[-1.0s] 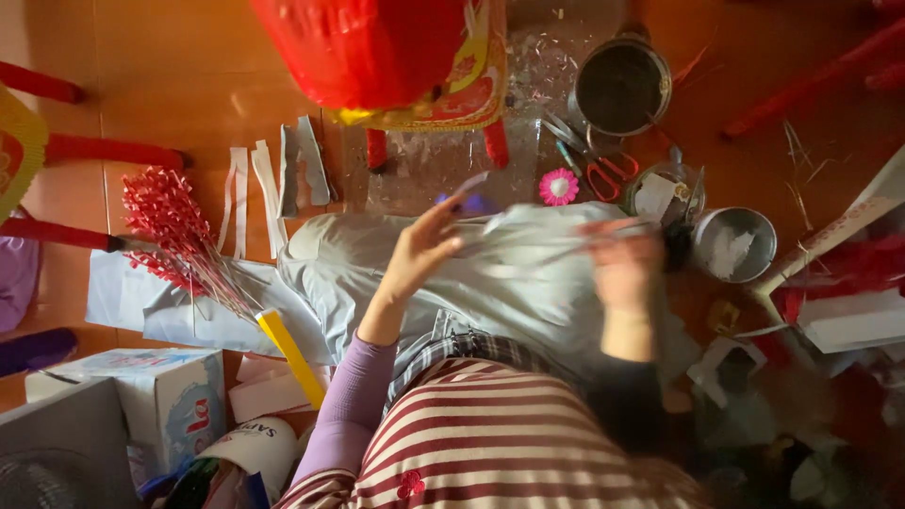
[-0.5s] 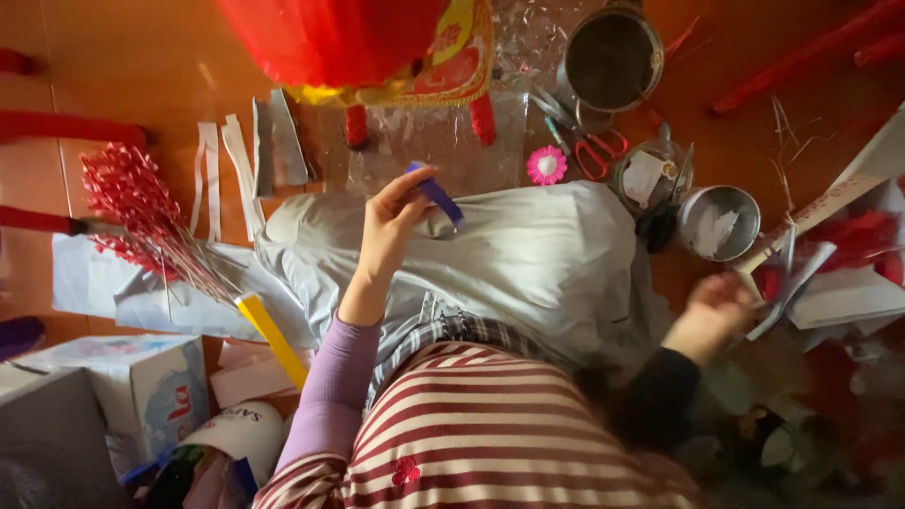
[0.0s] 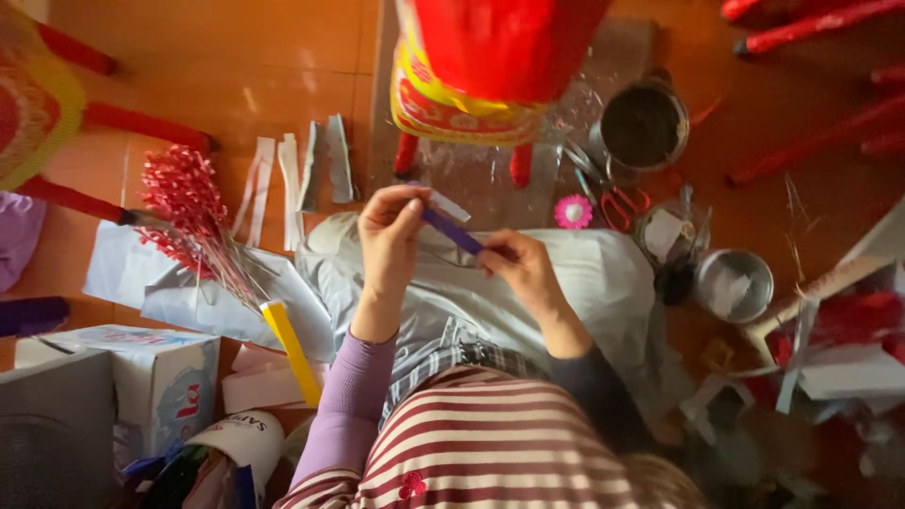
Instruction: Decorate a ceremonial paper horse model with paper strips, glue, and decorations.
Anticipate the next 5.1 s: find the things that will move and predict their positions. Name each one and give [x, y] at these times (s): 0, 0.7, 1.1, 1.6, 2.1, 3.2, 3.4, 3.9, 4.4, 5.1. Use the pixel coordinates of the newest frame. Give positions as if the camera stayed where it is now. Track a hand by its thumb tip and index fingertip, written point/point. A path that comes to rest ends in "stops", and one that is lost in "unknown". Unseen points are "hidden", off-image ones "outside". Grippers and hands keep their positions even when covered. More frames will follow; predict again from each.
blue scalloped paper strip: [451, 230] [539, 169] [587, 118] [562, 114] [518, 95] [435, 97] [397, 98] [396, 94] [510, 91] [528, 87]
left hand: [417, 202]/[416, 190] [292, 134]/[270, 107] [229, 61]/[205, 38] [277, 44]/[266, 25] outside outside outside outside outside outside
right hand: [484, 257]/[483, 248] [870, 224]/[873, 227] outside outside [689, 26]/[679, 24] outside outside outside outside outside

